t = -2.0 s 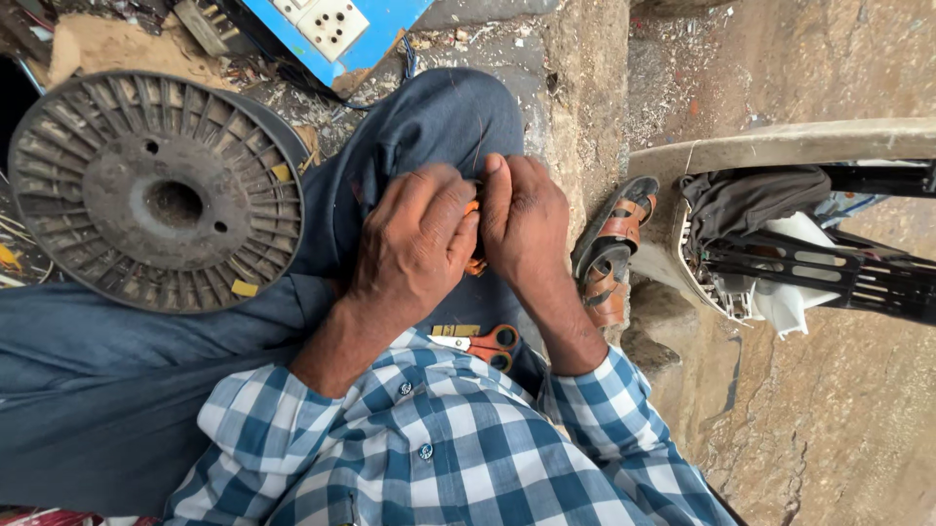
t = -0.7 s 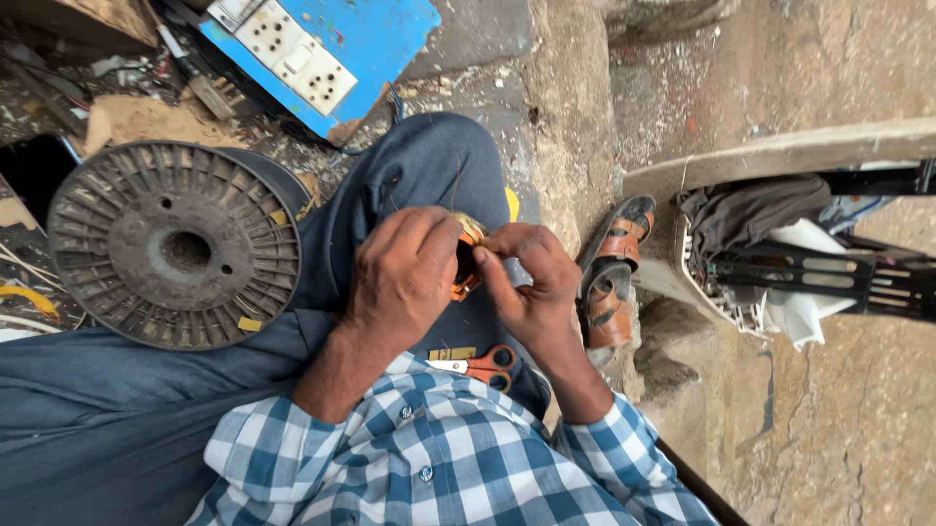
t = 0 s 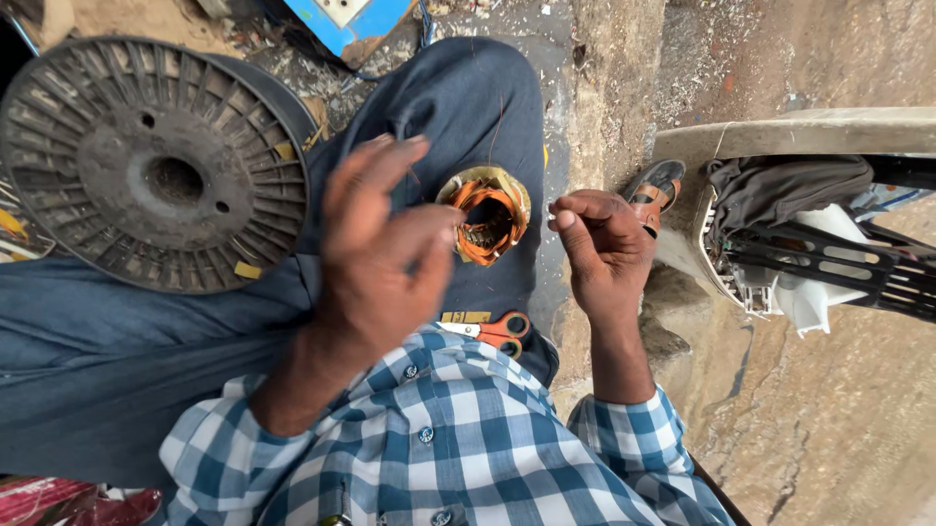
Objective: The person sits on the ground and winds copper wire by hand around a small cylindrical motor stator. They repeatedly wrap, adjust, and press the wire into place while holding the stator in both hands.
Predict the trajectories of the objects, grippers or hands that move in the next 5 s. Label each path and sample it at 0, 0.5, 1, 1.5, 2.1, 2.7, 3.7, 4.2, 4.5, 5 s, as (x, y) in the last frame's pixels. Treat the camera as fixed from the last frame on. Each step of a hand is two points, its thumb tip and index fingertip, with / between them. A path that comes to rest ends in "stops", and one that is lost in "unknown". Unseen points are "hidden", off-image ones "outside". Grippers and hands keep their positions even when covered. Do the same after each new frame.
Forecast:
small motor stator with copper windings: (484, 213) (491, 210) (480, 215) (477, 214) (490, 228) (495, 222) (478, 212) (474, 213) (476, 250) (477, 241)
left hand: (441, 225)/(448, 213) (503, 237)/(504, 227) (445, 221)/(426, 171) (419, 208)/(430, 181) (477, 222)/(472, 190) (492, 232)/(506, 200) (462, 207)/(470, 189) (429, 206)/(425, 166) (293, 229)/(285, 205) (459, 225)/(441, 186)
right hand: (562, 213)/(562, 206) (547, 222)/(551, 211) (502, 215)/(510, 172) (517, 226)/(510, 204) (497, 212)/(490, 174) (515, 213)/(519, 190) (501, 198)/(503, 185) (513, 215)/(523, 177) (634, 420)/(673, 397) outside

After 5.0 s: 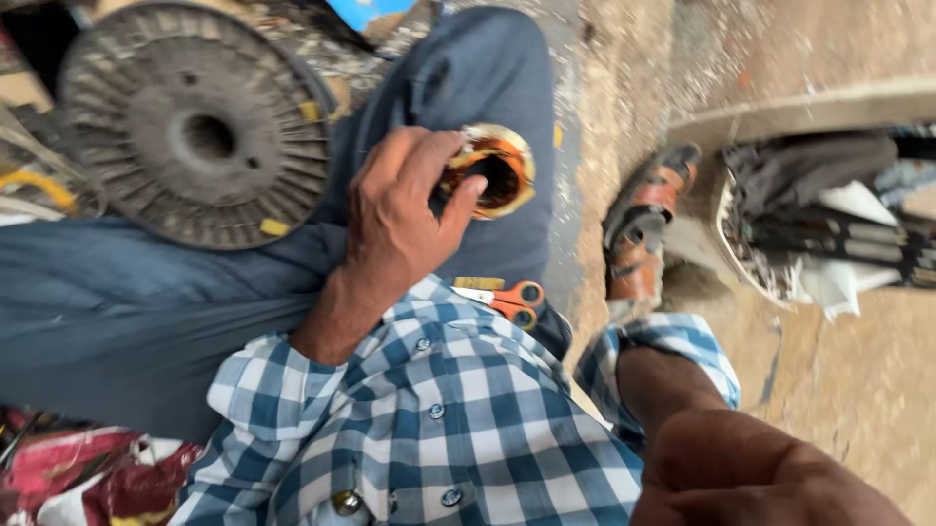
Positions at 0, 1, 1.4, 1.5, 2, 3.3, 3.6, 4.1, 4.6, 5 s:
small motor stator with copper windings: (488, 171) (484, 175) (484, 175) (484, 175) (501, 185) (529, 177) (513, 173) (485, 185) (483, 185) (474, 182)
left hand: (473, 181)/(455, 141) (458, 233)/(455, 215) (485, 207)/(493, 182) (473, 194)/(489, 172) (509, 200)/(526, 178) (527, 166)/(546, 140) (545, 165)/(555, 127) (447, 195)/(453, 178) (510, 217)/(495, 199) (495, 211)/(480, 205)
right hand: outside (586, 196)/(590, 188) (619, 187)/(626, 179) (606, 193)/(612, 186) (550, 193)/(586, 169) (543, 199)/(590, 171) (541, 197)/(590, 168) (552, 191)/(605, 164) (507, 234)/(542, 150) (476, 216)/(513, 143)

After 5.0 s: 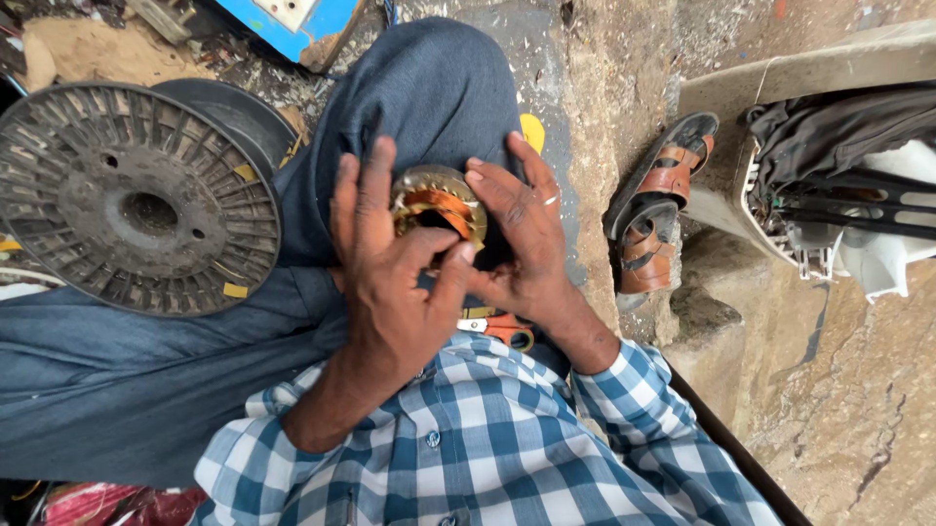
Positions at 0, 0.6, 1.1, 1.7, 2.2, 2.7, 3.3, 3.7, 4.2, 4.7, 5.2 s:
small motor stator with copper windings: (439, 213) (418, 213) (429, 211) (429, 209) (436, 205) stops
left hand: (461, 248)/(446, 241) (426, 238)/(423, 237) (437, 238)/(438, 240) (427, 237)/(436, 246) (435, 234)/(444, 237) (460, 255)/(454, 239) (462, 255)/(452, 242) (467, 254)/(457, 241) (465, 254)/(457, 237) (466, 253)/(456, 237) (453, 240)/(451, 230)
right hand: (442, 252)/(472, 174) (417, 263)/(454, 180) (426, 267)/(466, 177) (431, 265)/(466, 174) (464, 267)/(478, 227) (473, 239)/(481, 220) (473, 237)/(485, 223) (490, 229)/(495, 226) (492, 233)/(494, 228) (481, 241)/(488, 228) (476, 286)/(468, 256)

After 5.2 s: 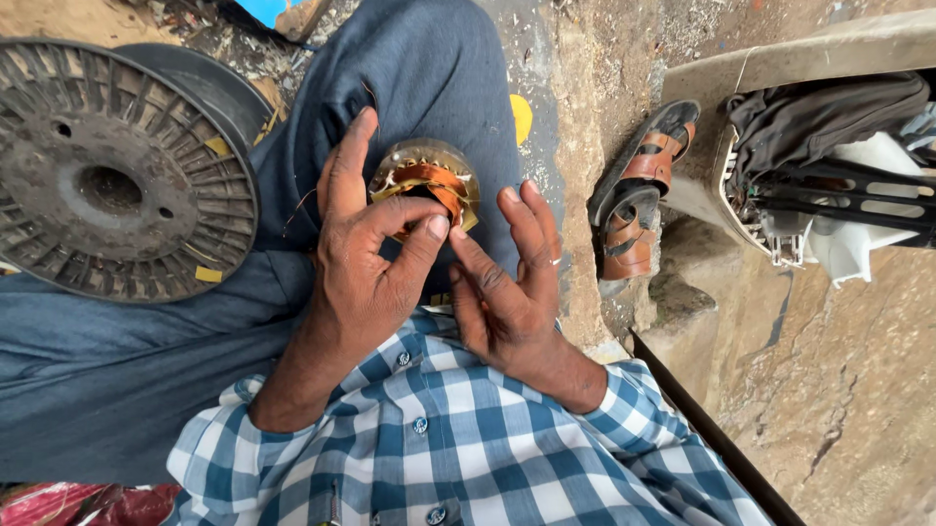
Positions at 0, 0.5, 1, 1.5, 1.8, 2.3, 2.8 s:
left hand: (439, 223)/(437, 213) (450, 226)/(425, 225) (447, 227)/(430, 219) (470, 225)/(440, 216) (445, 217)/(427, 222) (443, 218)/(428, 218) (170, 239)/(64, 90)
right hand: (462, 271)/(455, 239) (474, 222)/(475, 205) (468, 223)/(472, 212) (479, 222)/(488, 206) (473, 222)/(478, 211) (468, 221)/(476, 209) (785, 130)/(712, 14)

